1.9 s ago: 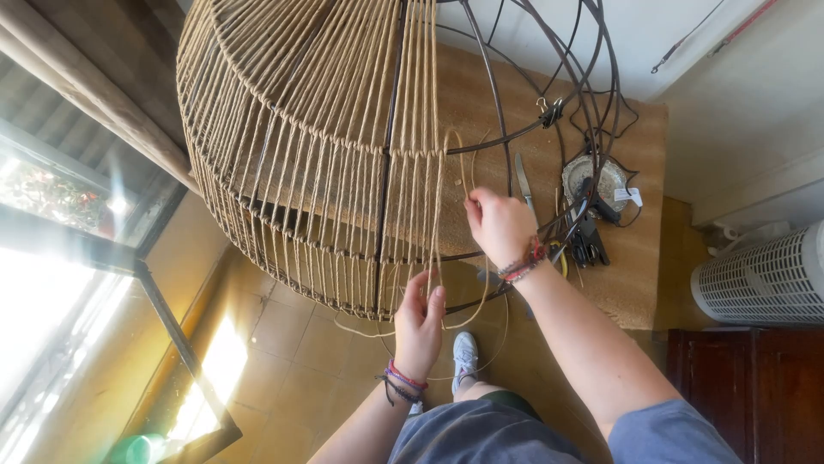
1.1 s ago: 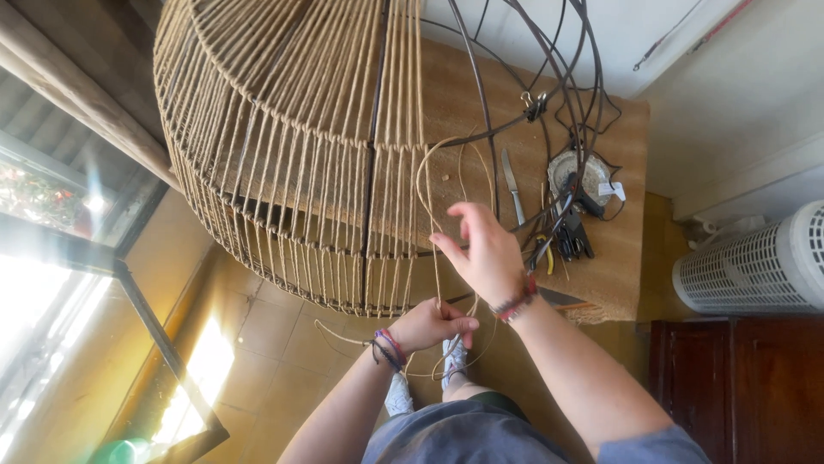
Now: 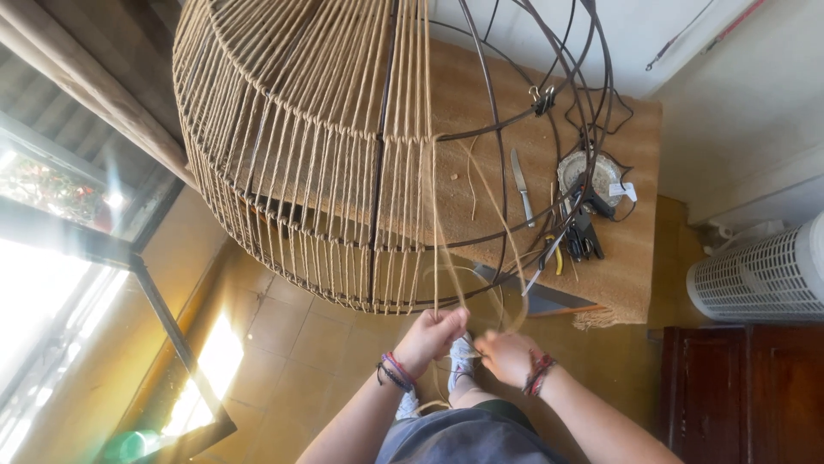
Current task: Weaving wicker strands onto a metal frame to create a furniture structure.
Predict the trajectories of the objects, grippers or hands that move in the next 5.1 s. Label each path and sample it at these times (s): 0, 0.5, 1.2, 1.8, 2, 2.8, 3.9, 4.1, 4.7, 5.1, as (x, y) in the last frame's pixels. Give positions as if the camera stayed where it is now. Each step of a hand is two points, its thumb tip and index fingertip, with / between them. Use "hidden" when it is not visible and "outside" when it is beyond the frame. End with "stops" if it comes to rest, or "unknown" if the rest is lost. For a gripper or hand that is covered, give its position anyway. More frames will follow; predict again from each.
long tan wicker strand: (445, 251) (489, 243) (481, 251) (452, 243) (453, 242) (467, 240) (454, 245) (461, 242) (504, 231) (412, 241)
left hand: (467, 310)/(452, 338) (472, 320)/(454, 329) (451, 299)/(471, 335) (448, 293)/(445, 330) (450, 295)/(445, 331) (441, 293)/(466, 322) (460, 307)/(448, 340) (460, 315)/(444, 338) (458, 317)/(429, 332) (436, 288)/(446, 322)
right hand: (484, 357)/(482, 351) (475, 329)/(460, 299) (486, 320)/(497, 325) (499, 253)/(511, 229) (514, 204)/(539, 166) (470, 339)/(480, 349) (453, 214)/(468, 172) (469, 192)/(441, 171) (461, 325)/(453, 307) (465, 361)/(474, 371)

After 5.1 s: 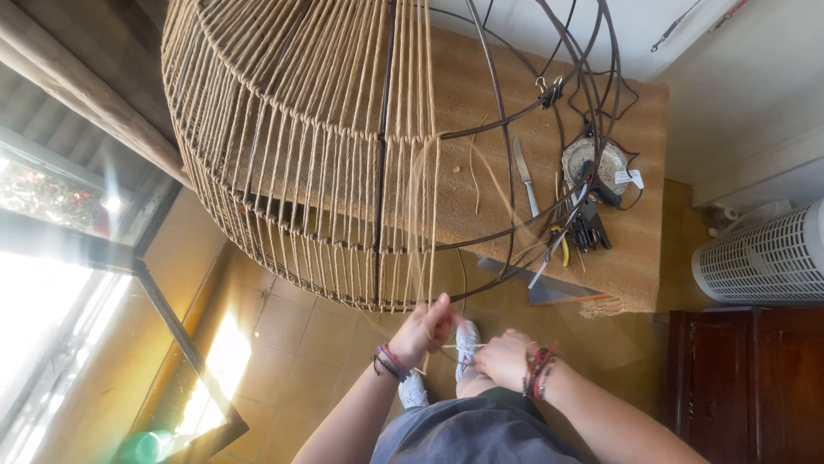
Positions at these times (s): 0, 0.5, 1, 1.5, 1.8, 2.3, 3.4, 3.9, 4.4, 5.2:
long tan wicker strand: (418, 245) (404, 216) (460, 237) (476, 264) (435, 236) (434, 234) (438, 235) (442, 239) (513, 274) (454, 289)
left hand: (445, 293)/(457, 327) (420, 306)/(437, 313) (425, 292)/(438, 285) (435, 286)/(448, 283) (432, 280)/(446, 272) (432, 264)/(436, 259) (442, 235)/(452, 238) (476, 241)/(479, 243) (438, 295)/(450, 298) (457, 321)/(475, 342)
right hand: (476, 364)/(485, 375) (439, 274)/(418, 238) (451, 317)/(457, 343) (438, 157)/(429, 180) (423, 341)/(432, 333) (450, 241)/(449, 238) (438, 249)/(455, 250) (462, 222)/(455, 227) (536, 338)/(527, 354) (481, 358)/(482, 365)

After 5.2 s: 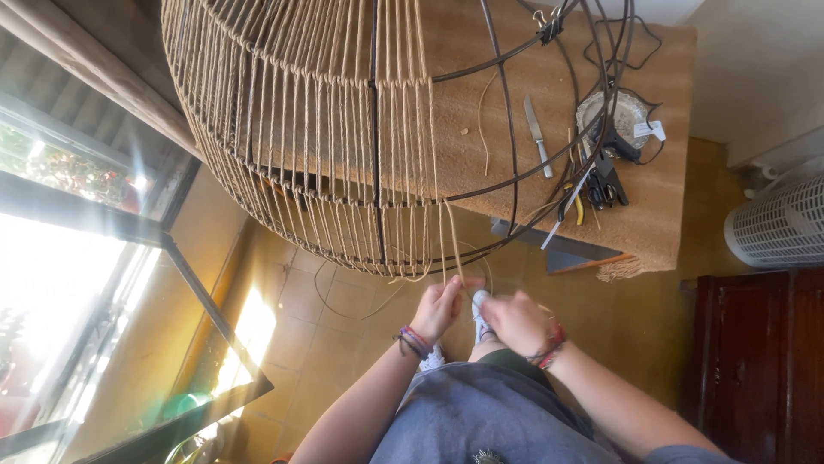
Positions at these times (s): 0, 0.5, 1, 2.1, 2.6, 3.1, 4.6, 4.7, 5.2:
long tan wicker strand: (456, 245) (463, 240) (459, 247) (452, 241) (453, 230) (447, 235) (486, 239) (469, 236) (451, 241)
left hand: (458, 275)/(477, 296) (466, 275)/(481, 309) (482, 287)/(473, 320) (432, 262)/(440, 289) (427, 246)/(432, 246) (439, 271)/(448, 303) (453, 292)/(435, 302) (445, 286)/(433, 291) (442, 273)/(453, 295)
right hand: (484, 312)/(485, 319) (485, 313)/(481, 309) (498, 334)/(501, 335) (482, 306)/(489, 321) (472, 298)/(481, 315) (455, 306)/(452, 289) (470, 300)/(458, 261) (490, 289)/(470, 295) (474, 321)/(475, 324)

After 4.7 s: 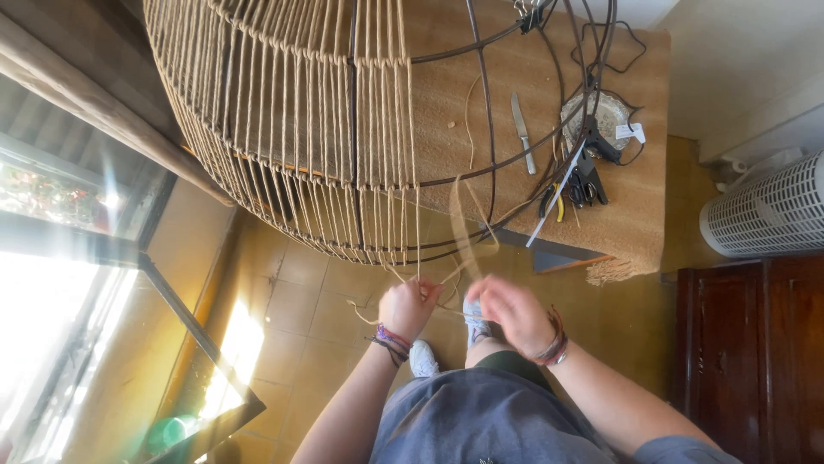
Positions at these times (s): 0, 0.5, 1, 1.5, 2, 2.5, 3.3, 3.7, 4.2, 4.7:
long tan wicker strand: (462, 238) (444, 245) (430, 238) (424, 258) (420, 246) (422, 240) (464, 231) (463, 265) (459, 264) (466, 277)
left hand: (440, 290)/(428, 295) (436, 277)/(448, 298) (441, 277)/(447, 317) (411, 274)/(416, 271) (418, 258)/(424, 256) (414, 257)/(424, 259) (419, 266)/(437, 258) (420, 278)/(433, 282) (449, 308)/(435, 320) (446, 310)/(434, 325)
right hand: (487, 291)/(467, 298) (470, 323)/(471, 327) (468, 339)/(474, 337) (470, 309)/(469, 310) (467, 288)/(463, 281) (425, 234)/(424, 235) (437, 243)/(431, 254) (481, 291)/(468, 302) (450, 310)/(442, 289) (470, 339)/(459, 309)

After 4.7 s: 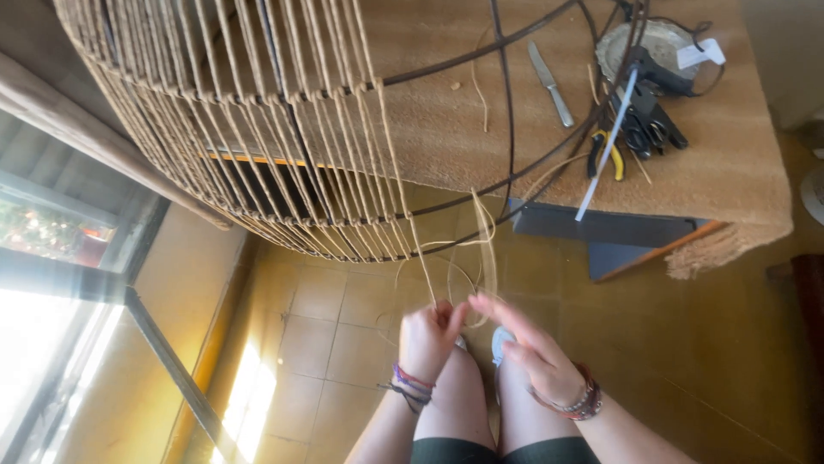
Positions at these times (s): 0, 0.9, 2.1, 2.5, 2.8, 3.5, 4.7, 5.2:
long tan wicker strand: (488, 251) (479, 259) (481, 273) (503, 260) (501, 283) (466, 261) (431, 255) (436, 251)
left hand: (465, 308)/(451, 331) (475, 316)/(454, 330) (480, 321)/(451, 336) (476, 319)/(453, 335) (466, 316)/(454, 343) (474, 319)/(465, 319) (429, 266)/(434, 262) (432, 265)/(434, 266)
right hand: (503, 342)/(480, 298) (533, 346)/(496, 311) (523, 353)/(501, 300) (510, 359)/(491, 316) (516, 362)/(505, 345) (515, 366)/(496, 372) (494, 299)/(485, 282) (439, 240)/(442, 245)

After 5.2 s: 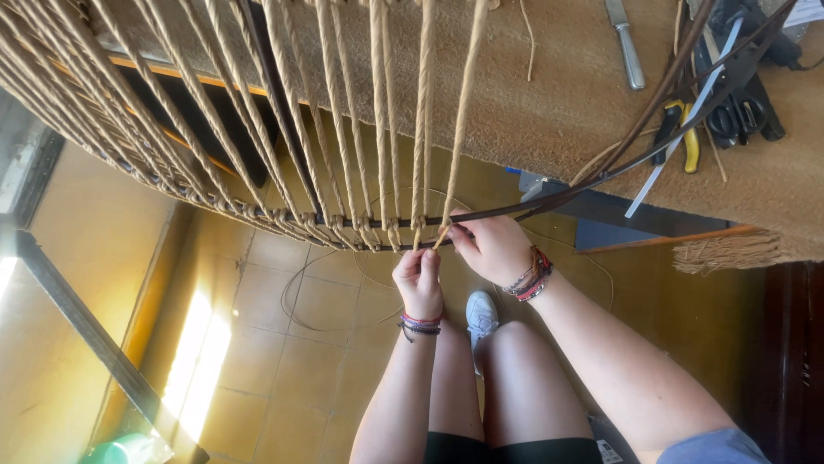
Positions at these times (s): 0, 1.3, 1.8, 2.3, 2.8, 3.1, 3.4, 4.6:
long tan wicker strand: (442, 236) (535, 243) (455, 245) (517, 252) (459, 272) (532, 254) (458, 263) (574, 260)
left hand: (432, 250)/(435, 251) (468, 264)/(460, 304) (467, 268)/(467, 314) (483, 293)/(463, 310) (465, 283)/(471, 321) (470, 286)/(464, 287) (454, 269)/(460, 283) (481, 306)/(459, 310)
right hand: (451, 228)/(453, 233) (547, 324)/(537, 350) (534, 341)/(529, 341) (524, 338)/(520, 321) (468, 268)/(465, 259) (559, 319)/(537, 324) (508, 351)/(509, 351) (530, 336)/(506, 283)

